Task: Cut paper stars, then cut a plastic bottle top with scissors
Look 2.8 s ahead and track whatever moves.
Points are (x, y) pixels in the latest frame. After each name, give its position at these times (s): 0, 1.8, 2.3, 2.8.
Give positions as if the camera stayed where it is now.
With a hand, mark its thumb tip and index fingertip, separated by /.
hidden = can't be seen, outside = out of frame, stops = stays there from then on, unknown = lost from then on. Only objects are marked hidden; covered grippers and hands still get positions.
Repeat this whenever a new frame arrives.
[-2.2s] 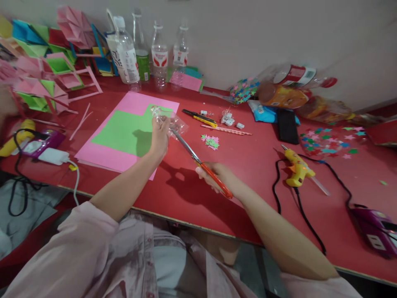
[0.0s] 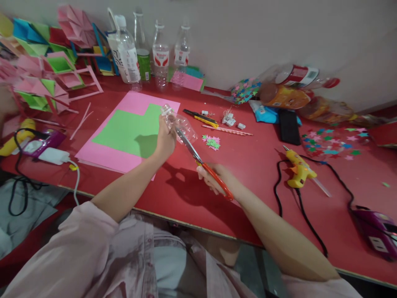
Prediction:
left hand: (178, 117)/(172, 117) (181, 125)/(176, 115) unknown

